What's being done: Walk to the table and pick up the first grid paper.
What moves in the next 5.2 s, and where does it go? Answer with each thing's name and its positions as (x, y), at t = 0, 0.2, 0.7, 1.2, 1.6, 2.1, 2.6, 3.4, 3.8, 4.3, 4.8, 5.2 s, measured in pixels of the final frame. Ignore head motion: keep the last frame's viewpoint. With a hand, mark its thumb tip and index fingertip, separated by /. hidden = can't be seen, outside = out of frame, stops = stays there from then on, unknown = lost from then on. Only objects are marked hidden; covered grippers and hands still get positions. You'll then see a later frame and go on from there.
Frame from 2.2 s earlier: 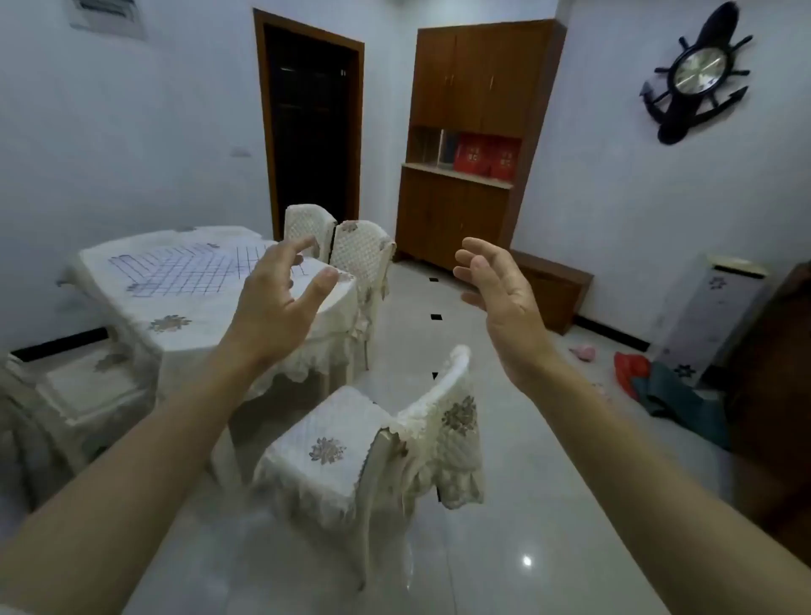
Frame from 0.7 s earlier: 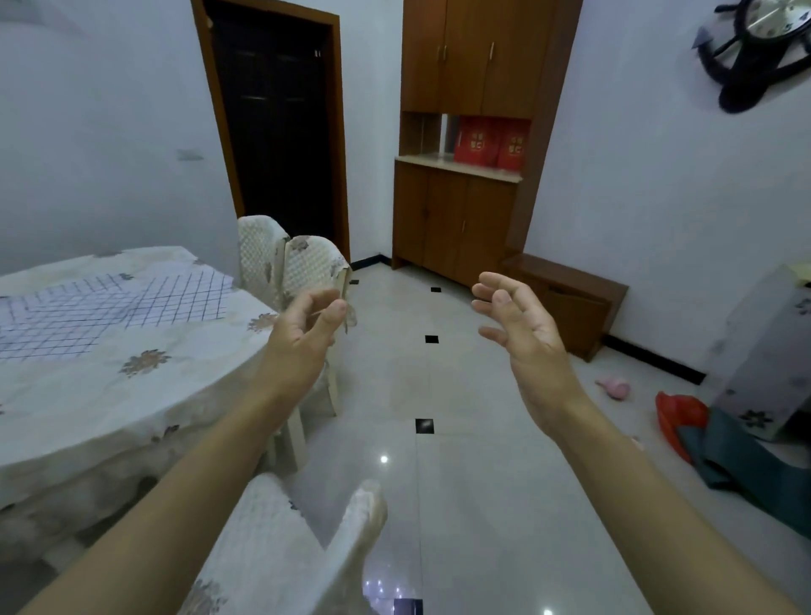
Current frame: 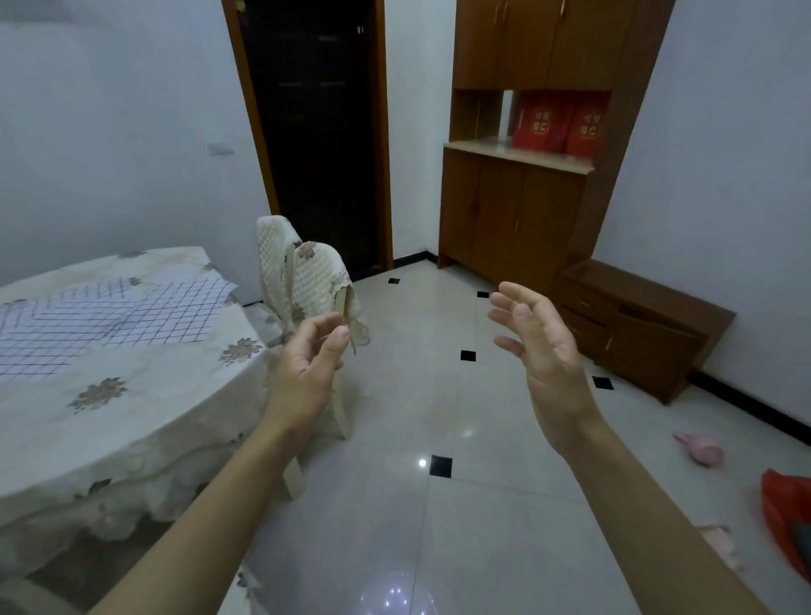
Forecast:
left hand: (346, 325)/(345, 311) (357, 292)/(357, 283) (347, 228)/(346, 227) (374, 193)/(370, 195) (364, 180)/(360, 182) (328, 170)/(325, 170) (316, 158)/(311, 161) (260, 148)/(255, 150) (229, 155)/(223, 158) (200, 154)/(193, 158) (169, 166)/(161, 172) (146, 174)/(138, 181)
right hand: (516, 301)/(498, 284) (487, 274)/(474, 266) (422, 208)/(417, 206) (424, 183)/(416, 186) (408, 167)/(400, 170) (363, 156)/(357, 158) (341, 153)/(334, 155) (283, 139)/(276, 141) (245, 143)/(239, 146) (208, 146)/(199, 150) (167, 157)/(158, 162) (135, 165)/(126, 169)

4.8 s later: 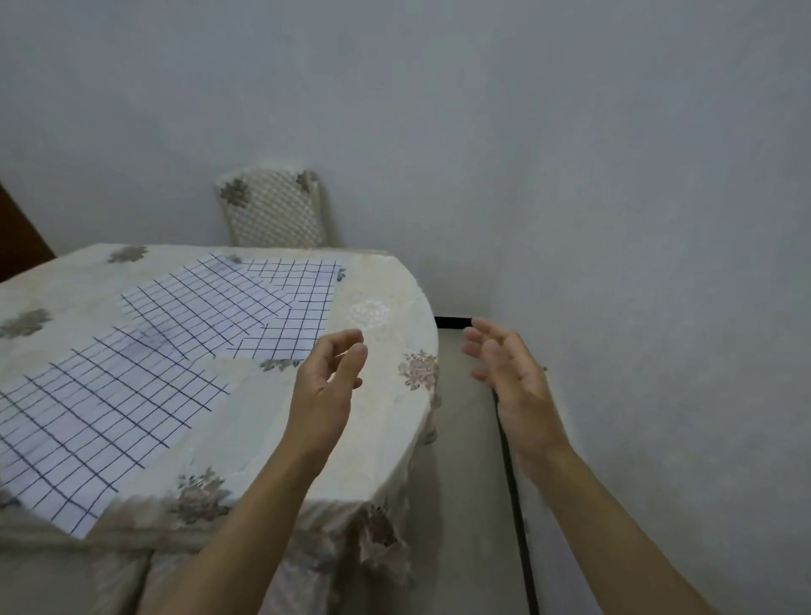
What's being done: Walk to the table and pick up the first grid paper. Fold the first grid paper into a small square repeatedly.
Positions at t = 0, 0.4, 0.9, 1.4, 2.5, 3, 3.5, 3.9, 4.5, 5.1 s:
white grid-patterned paper: (96, 416) (96, 416) (96, 416) (96, 416) (96, 416) (96, 416) (103, 408) (100, 408) (110, 401) (181, 390)
left hand: (357, 347)/(364, 335) (287, 290)/(292, 287) (237, 289)/(235, 292) (154, 340)/(148, 347) (55, 485)/(33, 484) (121, 508)/(83, 488) (92, 506)/(90, 501) (74, 485)/(75, 480) (74, 453)/(77, 463) (141, 439)/(137, 455)
right hand: (485, 345)/(468, 324) (382, 267)/(370, 259) (314, 247)/(298, 249) (244, 272)/(227, 275) (143, 389)/(141, 385) (150, 441)/(140, 431) (164, 461)/(147, 445) (179, 442)/(161, 433) (206, 379)/(202, 379) (269, 345)/(271, 344)

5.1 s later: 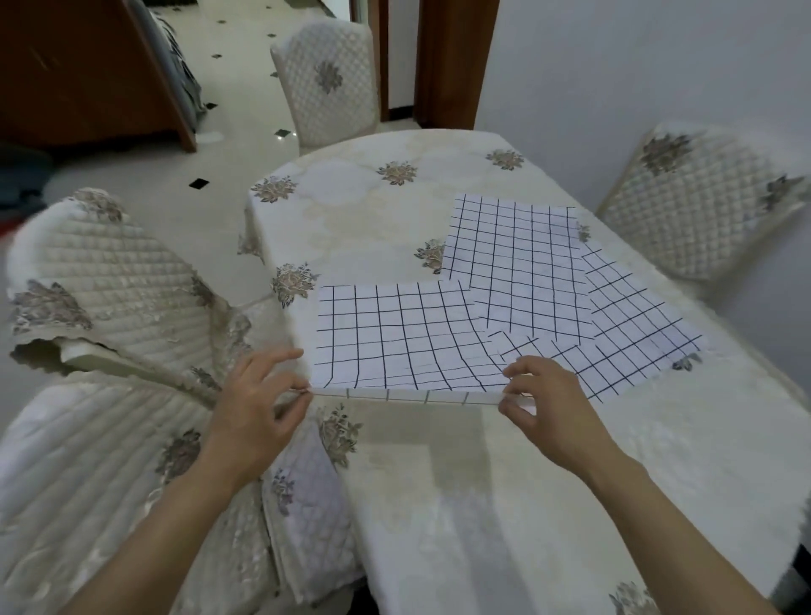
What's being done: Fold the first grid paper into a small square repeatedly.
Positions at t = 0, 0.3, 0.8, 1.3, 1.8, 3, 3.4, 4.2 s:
white grid-patterned paper: (399, 349) (417, 380) (414, 397) stops
left hand: (309, 393)/(302, 395) (316, 419)/(307, 421) (323, 369)/(319, 368) (332, 342)/(331, 339) (340, 339)/(337, 337) (394, 393)/(390, 371) (383, 409)/(374, 382) (401, 421)/(385, 388)
right hand: (502, 406)/(503, 409) (529, 416)/(533, 422) (500, 370)/(504, 364) (493, 342)/(494, 340) (484, 333)/(484, 332) (440, 377)/(453, 363) (435, 395)/(446, 372) (460, 414)/(472, 382)

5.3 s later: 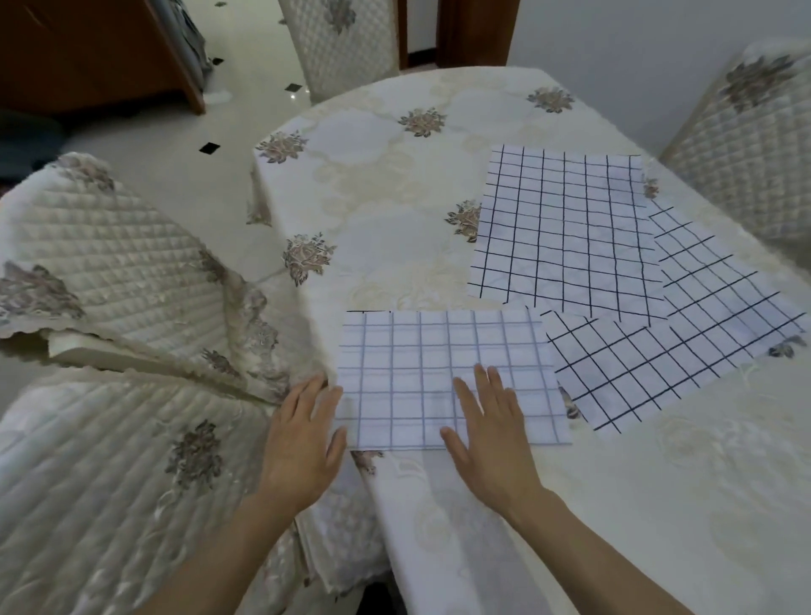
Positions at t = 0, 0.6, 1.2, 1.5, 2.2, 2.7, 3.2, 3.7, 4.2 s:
white grid-patterned paper: (450, 378) (440, 378) (436, 375) (441, 377) (452, 370) (424, 259) (429, 235) (458, 374) (436, 418)
left hand: (342, 425)/(335, 395) (344, 470)/(355, 424) (351, 433)/(350, 430) (375, 413)/(375, 404) (370, 348)/(357, 350) (327, 203)/(308, 200) (316, 197)/(304, 191) (375, 423)/(367, 424) (373, 455)/(368, 452)
right hand: (447, 422)/(460, 374) (436, 433)/(462, 391) (364, 459)/(379, 406) (398, 416)/(397, 417) (510, 373)/(504, 362) (536, 216)/(536, 219) (576, 207)/(578, 209) (562, 388)/(564, 388) (537, 448)/(543, 450)

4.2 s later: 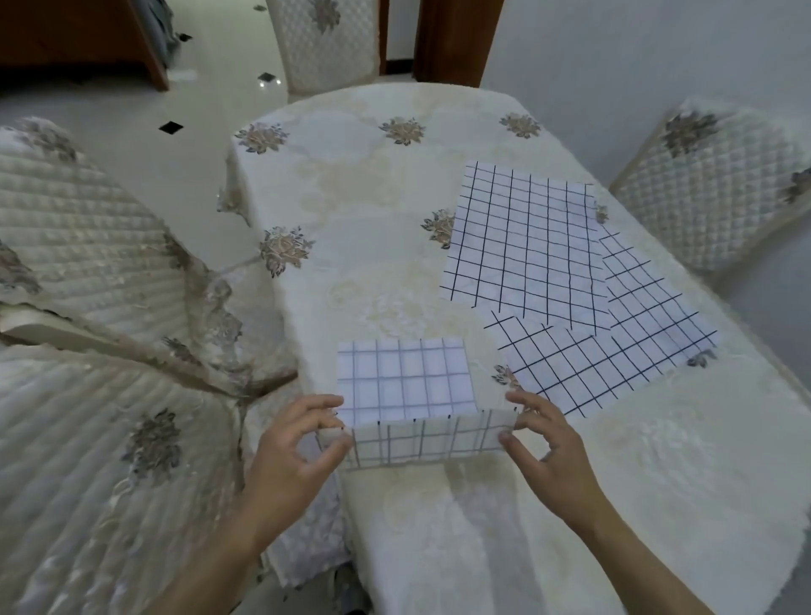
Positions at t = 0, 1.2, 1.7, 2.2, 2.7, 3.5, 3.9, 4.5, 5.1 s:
white grid-patterned paper: (412, 406) (408, 389) (406, 388) (408, 385) (404, 391) stops
left hand: (354, 437)/(348, 436) (345, 352)/(345, 355) (345, 351)/(340, 353) (372, 368)/(365, 348) (378, 392)/(363, 360) (401, 411)/(382, 371) (375, 415)/(355, 376) (336, 457)/(343, 419) (341, 464)/(355, 431)
right hand: (500, 435)/(504, 437) (469, 364)/(472, 367) (465, 366)/(469, 366) (442, 370)/(447, 347) (425, 386)/(437, 348) (411, 405)/(422, 367) (442, 417)/(455, 377) (433, 436)/(434, 409) (400, 462)/(403, 432)

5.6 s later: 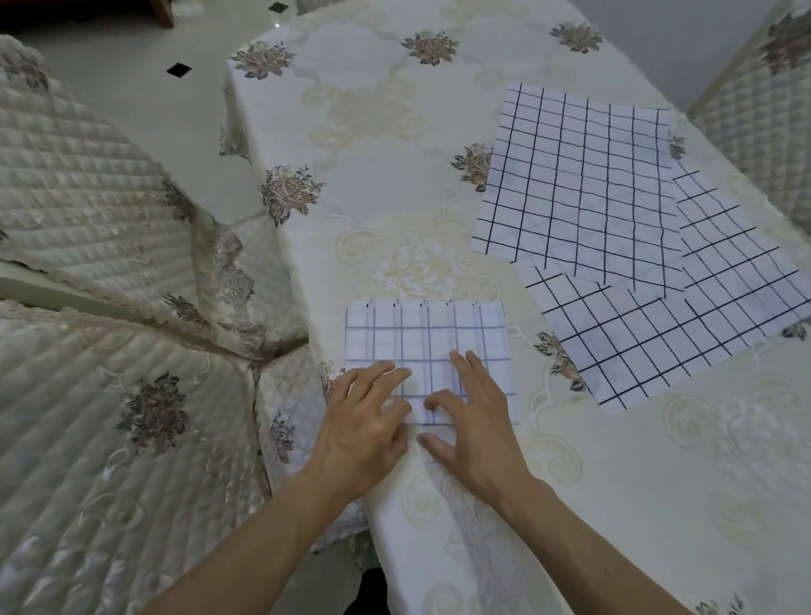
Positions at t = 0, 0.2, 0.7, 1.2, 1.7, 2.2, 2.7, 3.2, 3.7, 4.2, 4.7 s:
white grid-patterned paper: (427, 360) (428, 361) (425, 353) (433, 338) (453, 332) (426, 313) (440, 325) (441, 314) (445, 345) (434, 340) (436, 363)
left hand: (397, 423)/(401, 417) (403, 414)/(400, 419) (398, 403)/(399, 400) (423, 373)/(424, 372) (408, 338)/(406, 335) (365, 300)/(363, 310) (388, 331)/(386, 326) (379, 314)/(373, 313) (386, 317)/(375, 303) (362, 307)/(360, 305) (364, 312)/(363, 324)
right hand: (418, 434)/(424, 405) (421, 432)/(425, 406) (470, 404)/(468, 399) (475, 373)/(485, 342) (476, 351)/(490, 316) (490, 307)/(479, 316) (499, 310)/(496, 327) (500, 330)/(508, 327) (508, 337)/(508, 318) (517, 314)/(513, 316) (510, 318)/(501, 330)

